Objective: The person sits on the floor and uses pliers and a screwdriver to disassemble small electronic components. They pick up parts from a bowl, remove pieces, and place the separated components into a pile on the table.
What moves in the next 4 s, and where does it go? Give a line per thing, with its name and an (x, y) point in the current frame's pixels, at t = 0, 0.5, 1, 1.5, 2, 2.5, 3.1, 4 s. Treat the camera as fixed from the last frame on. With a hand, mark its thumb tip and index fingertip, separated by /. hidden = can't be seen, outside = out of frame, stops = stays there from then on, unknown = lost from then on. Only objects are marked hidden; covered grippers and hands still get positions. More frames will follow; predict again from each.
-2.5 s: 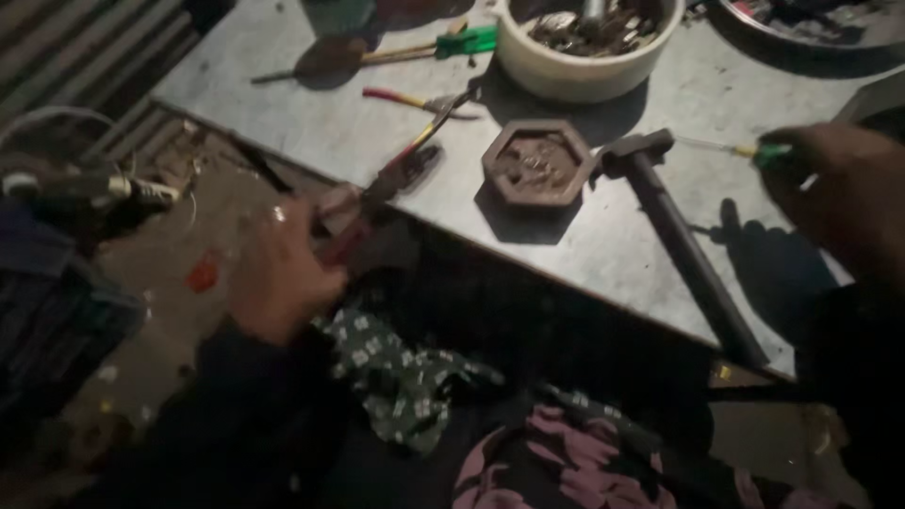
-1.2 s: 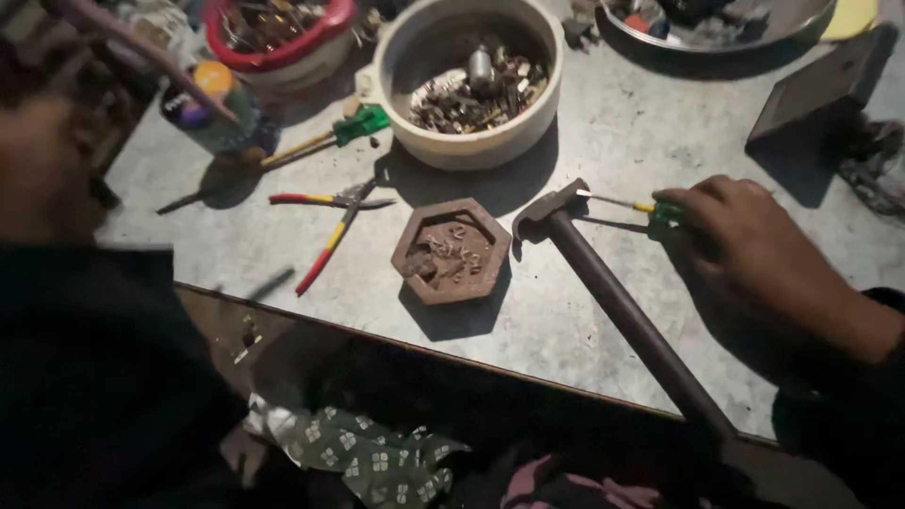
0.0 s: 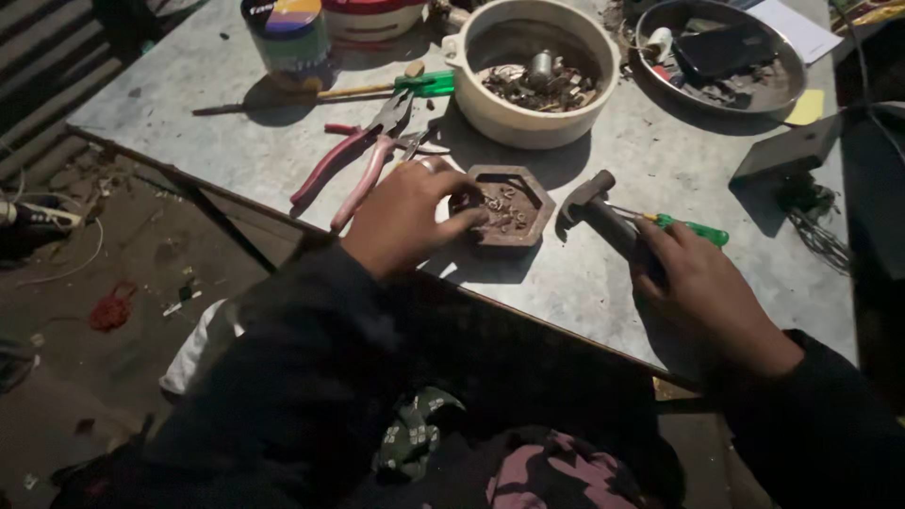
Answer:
claw hammer: (636, 252) (620, 246) (601, 239) (634, 244) (626, 246) (614, 275) stops
small dark electronic component: (467, 202) (470, 200) (473, 198) (476, 197) (448, 197) (476, 278) (484, 310) (496, 310)
left hand: (477, 216)/(470, 190) (515, 168)/(496, 128) (473, 175)/(458, 138) (476, 191)/(476, 176) (449, 211)/(449, 180) (471, 296)/(463, 271) (470, 331)/(470, 300) (476, 328)/(495, 305)

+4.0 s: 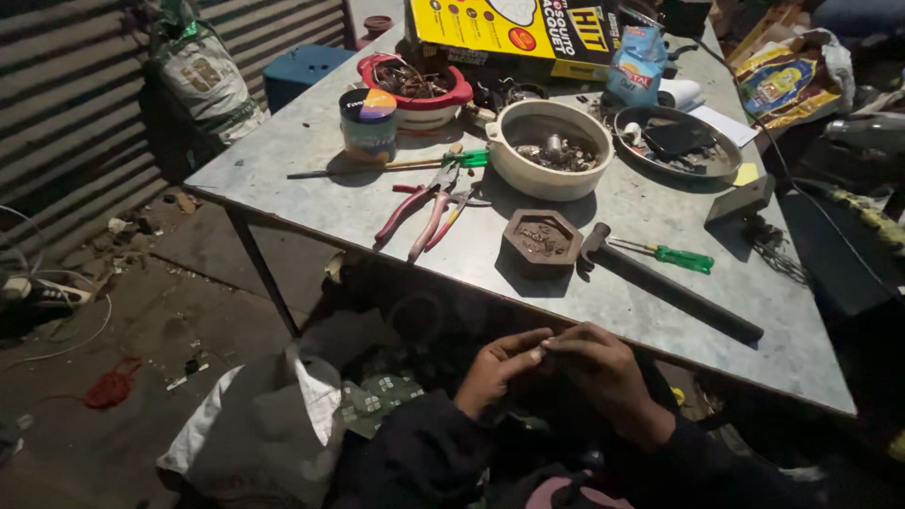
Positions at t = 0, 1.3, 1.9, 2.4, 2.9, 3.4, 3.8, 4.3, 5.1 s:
claw hammer: (665, 287) (665, 287) (665, 287) (665, 287) (665, 287) (674, 292) (657, 248) (583, 231) (589, 230)
small dark electronic component: (544, 346) (529, 336) (520, 345) (511, 342) (503, 309) (535, 224) (531, 233) (521, 225) (525, 230)
left hand: (538, 354)/(550, 334) (514, 339)/(525, 318) (515, 359)/(507, 326) (511, 358)/(513, 354) (498, 317)/(495, 300) (537, 223)/(531, 206) (524, 238)/(525, 224) (512, 227)/(514, 217) (517, 229)/(517, 220)
right hand: (558, 363)/(548, 347) (552, 244)/(550, 239) (536, 372)/(539, 333) (525, 363)/(525, 337) (623, 297)/(629, 270) (629, 289)/(631, 256) (643, 273)/(644, 228) (577, 260)/(564, 212) (590, 252)/(575, 210)

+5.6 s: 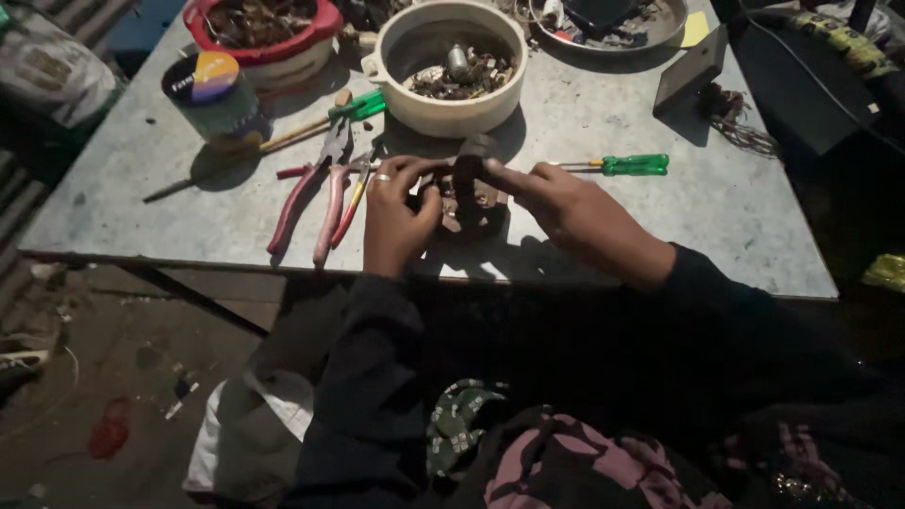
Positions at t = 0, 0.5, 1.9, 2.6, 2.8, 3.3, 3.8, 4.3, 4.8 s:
claw hammer: (512, 187) (548, 172) hidden hidden hidden (578, 138) stops
small dark electronic component: (441, 181) (444, 182) (457, 170) (457, 180) (462, 184) (474, 179) (458, 183) (458, 197) (460, 193)
left hand: (433, 189)/(435, 166) (440, 181)/(435, 177) (449, 186)/(441, 172) (444, 199)/(441, 184) (447, 198)/(444, 183) (456, 194)/(460, 181) (460, 203)/(451, 168) (457, 209)/(454, 182) (458, 208)/(456, 182)
right hand: (522, 200)/(492, 155) (566, 192)/(520, 150) (475, 166)/(457, 155) (483, 166)/(463, 145) (489, 164)/(472, 156) (492, 166)/(473, 171) (634, 66)/(635, 52) (621, 236)/(597, 236) (668, 81)/(666, 82)

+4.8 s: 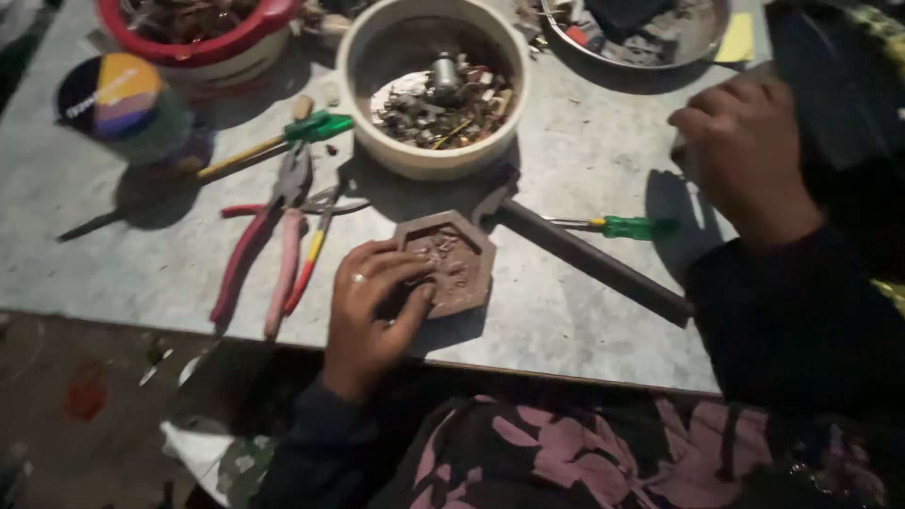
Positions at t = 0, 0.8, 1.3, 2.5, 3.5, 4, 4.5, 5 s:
small dark electronic component: (428, 277) (360, 103) hidden hidden hidden hidden hidden hidden
small metal scrap part: hidden hidden hidden (427, 56) (352, 11) (383, 3) (453, 39) (385, 15)
left hand: (426, 292)/(424, 267) (350, 119)/(356, 107) (281, 18)/outside (428, 64)/(424, 49) outside (395, 5)/outside (443, 52)/(446, 24) (388, 41)/outside
right hand: (686, 134)/(682, 135) (572, 274)/(554, 196) (560, 278)/(531, 228) (571, 289)/(521, 242) (564, 283)/(526, 240) (625, 270)/(588, 215) (462, 68)/(445, 23) outside

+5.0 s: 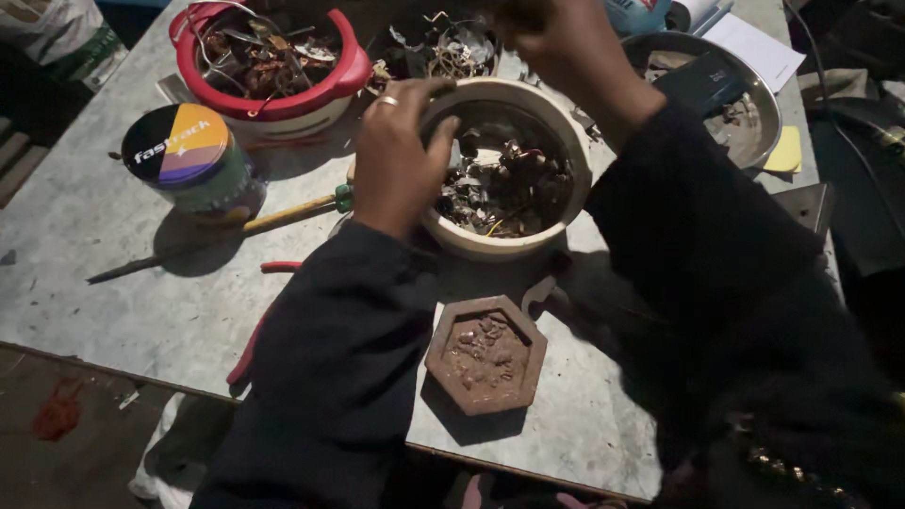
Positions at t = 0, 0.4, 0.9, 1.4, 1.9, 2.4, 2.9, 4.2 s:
small metal scrap part: (455, 102) (458, 109) (429, 80) (441, 129) (461, 126) (525, 137) (244, 59) hidden
left hand: (454, 125)/(443, 83) (450, 132)/(443, 89) (437, 124)/(433, 75) (444, 138)/(444, 118) (464, 138)/(463, 115) (503, 162)/(510, 126) (295, 95)/(252, 46) (451, 217)/(475, 179)
right hand: (500, 32)/(496, 12) (472, 132)/(465, 107) (516, 138)/(505, 113) (732, 212)/(729, 195) (760, 227)/(739, 224) (559, 171)/(545, 137) (553, 203)/(541, 180) (504, 265)/(478, 232)

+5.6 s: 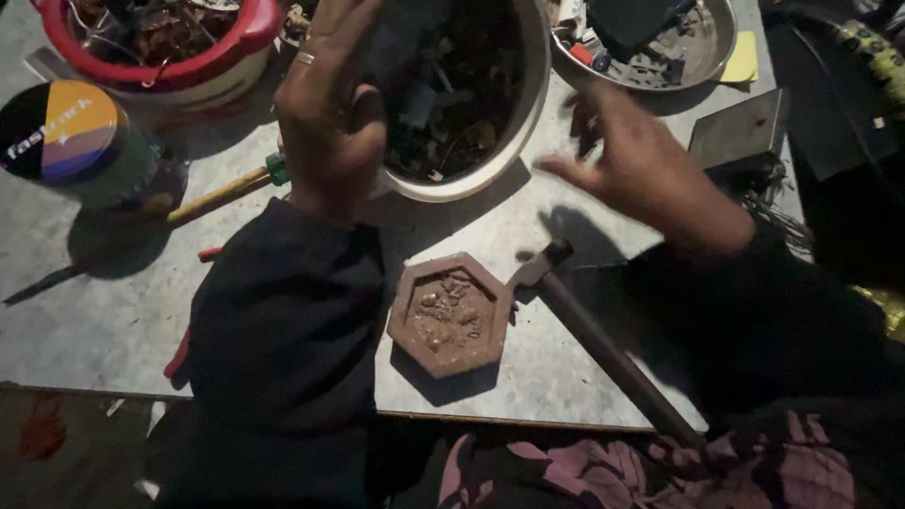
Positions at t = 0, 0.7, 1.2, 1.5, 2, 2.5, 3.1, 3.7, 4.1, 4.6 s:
cream plastic bowl with red base: (441, 88) (493, 72) (487, 92) (491, 98) (498, 96) (504, 99) (484, 86) outside (210, 37) (235, 14)
heap of small scrap components: (438, 120) (493, 125) (491, 143) (489, 176) (497, 181) (488, 213) (474, 205) stops
left hand: (348, 104)/(369, 10) (427, 126)/(360, 54) (472, 122)/(449, 70) (427, 142)/(395, 94) (428, 158)/(382, 76) (439, 159)/(384, 69) (359, 140)/(341, 48) (318, 68)/(253, 19) (250, 69)/(109, 47) (267, 58)/(169, 59)
right hand: (540, 178)/(565, 101) (548, 121)/(545, 84) (540, 144)/(556, 84) (531, 161)/(512, 130) (533, 151)/(511, 139) (553, 157)/(534, 147) (547, 168)/(524, 143) (562, 166)/(508, 143) (547, 127)/(524, 90) (448, 99)/(424, 76)

